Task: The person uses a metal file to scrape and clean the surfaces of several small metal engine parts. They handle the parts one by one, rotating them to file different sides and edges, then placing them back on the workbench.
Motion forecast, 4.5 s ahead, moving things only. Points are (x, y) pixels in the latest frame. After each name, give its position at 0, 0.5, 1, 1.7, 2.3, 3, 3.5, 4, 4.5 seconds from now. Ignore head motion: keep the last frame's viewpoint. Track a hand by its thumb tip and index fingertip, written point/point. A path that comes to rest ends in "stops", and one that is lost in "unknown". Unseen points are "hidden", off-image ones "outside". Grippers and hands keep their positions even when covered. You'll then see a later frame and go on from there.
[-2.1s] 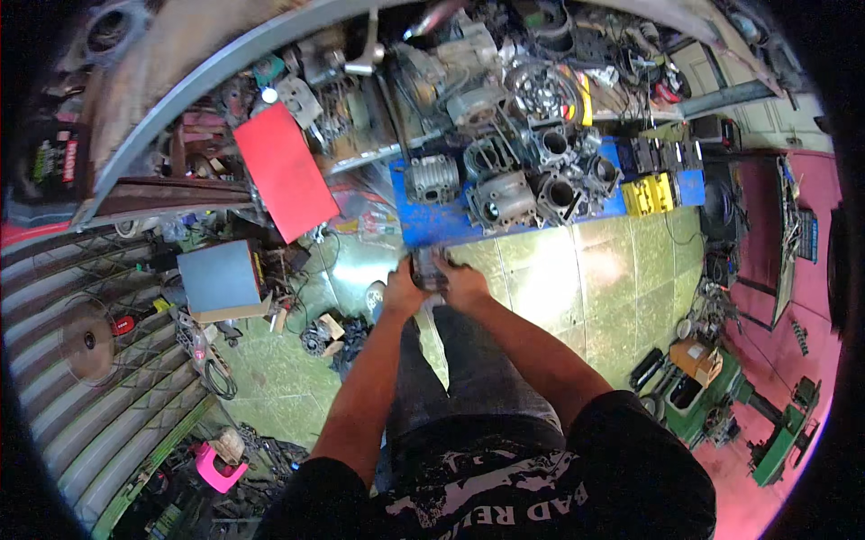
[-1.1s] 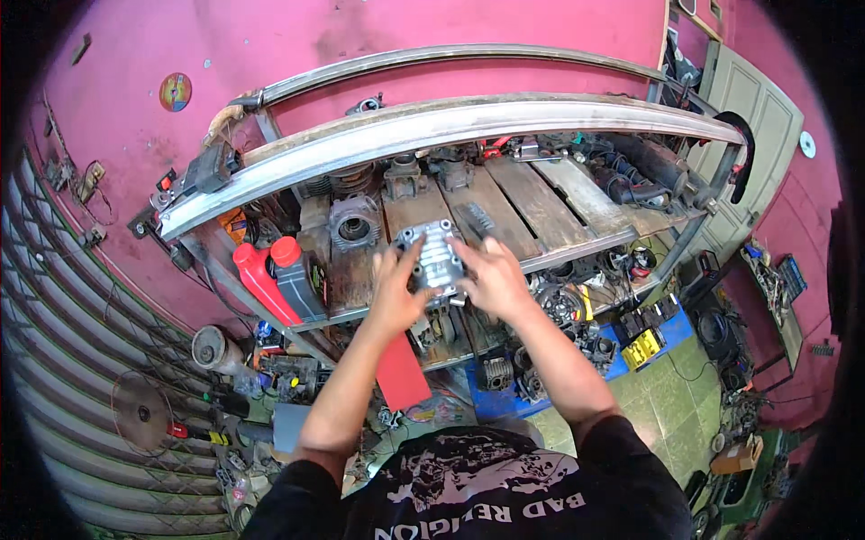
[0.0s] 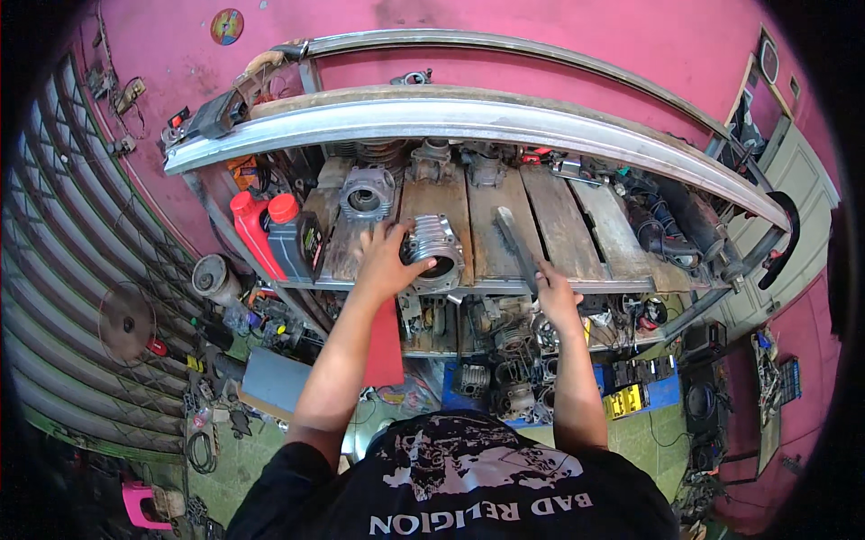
long-handled wire brush: (519, 250) (473, 267) (433, 217) (444, 255) (439, 209) (440, 242) (431, 231) (422, 223) (416, 264)
right hand: (533, 274)/(539, 256) (487, 319)/(493, 281) (439, 258)/(445, 233) (446, 319)/(453, 287) (444, 246)/(451, 223) (450, 293)/(457, 266) (433, 288)/(434, 256) (433, 271)/(431, 242) (433, 328)/(425, 295)

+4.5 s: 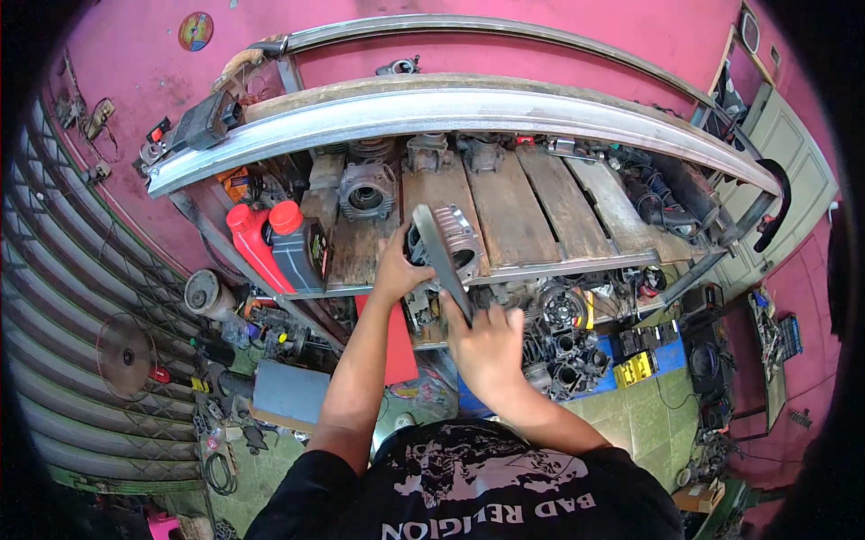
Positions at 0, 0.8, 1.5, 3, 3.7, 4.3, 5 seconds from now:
finned silver engine cylinder head: (449, 240) (442, 242) (441, 244) (432, 246) (439, 240) (459, 229) (455, 229)
long-handled wire brush: (442, 262) (491, 255) (510, 276) (499, 260) (494, 246) (503, 239) (492, 270)
left hand: (435, 270)/(408, 220) (440, 268)/(408, 221) (439, 270)/(406, 221) (425, 273)/(397, 223) (434, 267)/(404, 221) (474, 270)/(421, 237) (460, 251)/(436, 197)
right hand: (463, 325)/(451, 292) (489, 326)/(493, 285) (520, 322)/(526, 293) (510, 294)/(509, 269) (499, 285)/(507, 258) (502, 269)/(512, 247) (478, 315)/(504, 278)

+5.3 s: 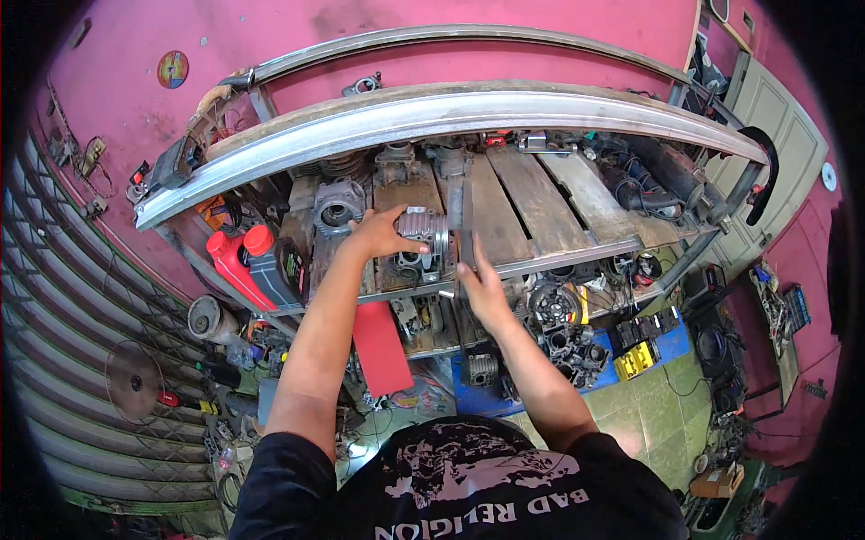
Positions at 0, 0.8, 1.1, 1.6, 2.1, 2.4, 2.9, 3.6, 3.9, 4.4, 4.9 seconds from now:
long-handled wire brush: (464, 224) (463, 257) (471, 267) (469, 272) (456, 286) (458, 267) (461, 235) (460, 267) (454, 236) (470, 287) (458, 293)
left hand: (427, 257)/(402, 207) (428, 263)/(399, 211) (439, 254)/(395, 214) (432, 261)/(386, 232) (414, 264)/(382, 240) (407, 263)/(380, 242) (420, 266)/(398, 207) (416, 271)/(400, 212) (421, 270)/(403, 212) (414, 265)/(397, 208) (426, 260)/(383, 233)
right hand: (457, 264)/(475, 233) (460, 301)/(475, 266) (468, 304)/(481, 272) (462, 310)/(478, 281) (439, 333)/(465, 297) (441, 319)/(465, 278) (456, 277)/(476, 235) (461, 326)/(476, 269) (450, 286)/(470, 237) (466, 343)/(484, 295) (450, 340)/(472, 297)

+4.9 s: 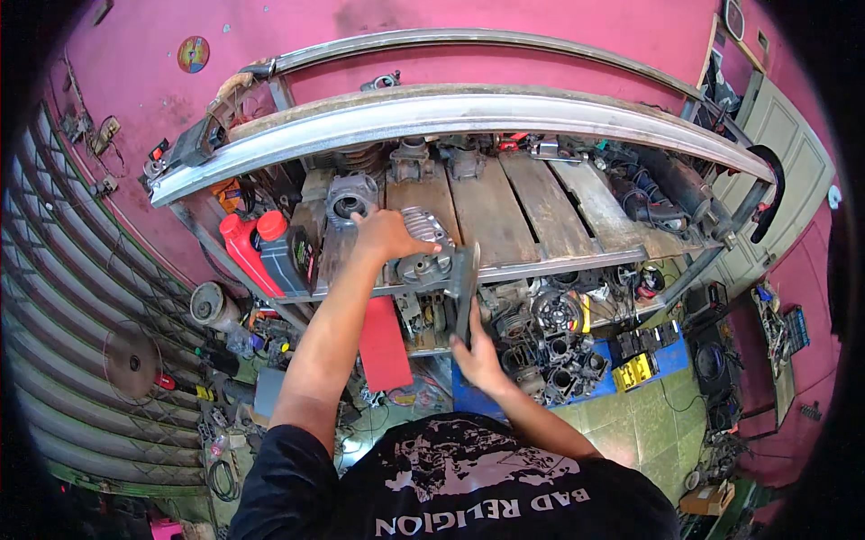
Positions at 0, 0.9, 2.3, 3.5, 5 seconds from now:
long-handled wire brush: (465, 290) (452, 254) (467, 290) (458, 260) (461, 290)
left hand: (436, 255)/(395, 227) (412, 251)/(388, 252) (414, 252)/(393, 248) (407, 239)/(390, 214) (415, 263)/(380, 241)
right hand: (454, 336)/(478, 295) (444, 291)/(462, 254) (469, 335)/(480, 294) (447, 296)/(467, 264) (454, 332)/(471, 294)

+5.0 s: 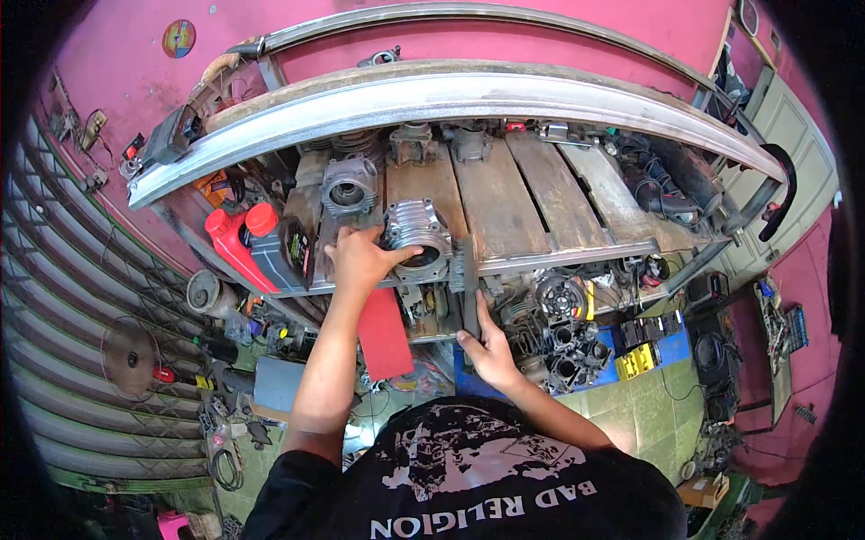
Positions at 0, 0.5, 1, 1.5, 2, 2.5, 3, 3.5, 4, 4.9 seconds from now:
long-handled wire brush: (468, 283) (471, 274) (460, 236) (463, 229) (438, 200) (450, 219) (468, 264) (467, 284) (466, 275) (471, 257)
left hand: (419, 255)/(380, 230) (412, 260)/(380, 236) (414, 258)/(380, 237) (418, 256)/(383, 236) (409, 257)/(384, 242) (406, 258)/(384, 248) (404, 258)/(382, 248) (403, 259)/(381, 250) (415, 249)/(390, 225) (416, 258)/(390, 225)
right hand: (460, 328)/(478, 287) (468, 321)/(484, 274) (453, 290)/(473, 239) (462, 286)/(476, 237) (442, 259)/(453, 204) (451, 279)/(466, 221) (468, 313)/(483, 264) (452, 333)/(476, 285) (452, 326)/(476, 280) (455, 294)/(482, 259)

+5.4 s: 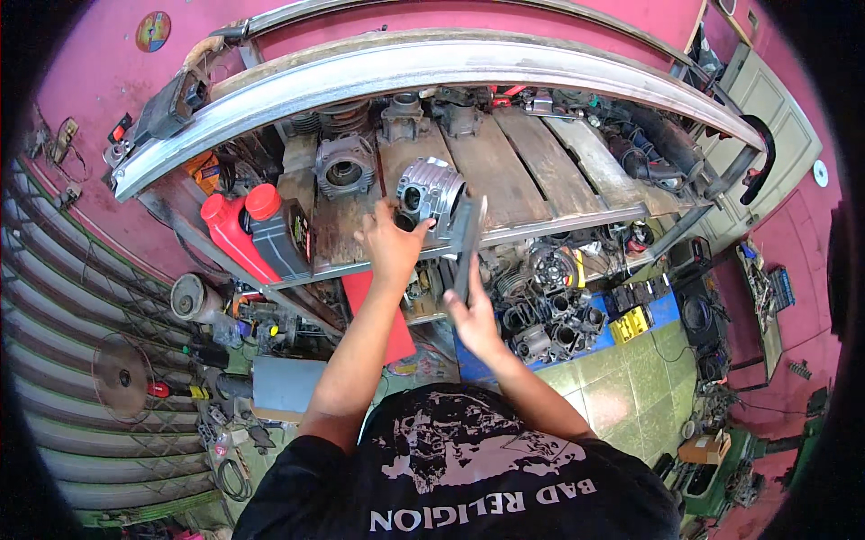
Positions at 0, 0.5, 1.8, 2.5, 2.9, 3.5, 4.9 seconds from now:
finned silver engine cylinder head: (430, 194) (436, 192) (432, 194) (437, 192) (436, 195) (430, 193) (399, 162)
long-handled wire brush: (468, 246) (474, 248) (475, 229) (481, 211) (500, 230) (477, 254) (510, 228)
left hand: (430, 221)/(395, 202) (432, 216)/(419, 191) (429, 220)/(417, 207) (430, 218)/(417, 211) (432, 217)/(417, 201) (433, 247)/(418, 209) (402, 189)/(366, 177)
right hand: (453, 285)/(480, 247) (460, 292)/(486, 249) (457, 271)/(483, 236) (464, 256)/(488, 222) (488, 281)/(505, 246) (475, 309)/(489, 267) (510, 277)/(517, 246)

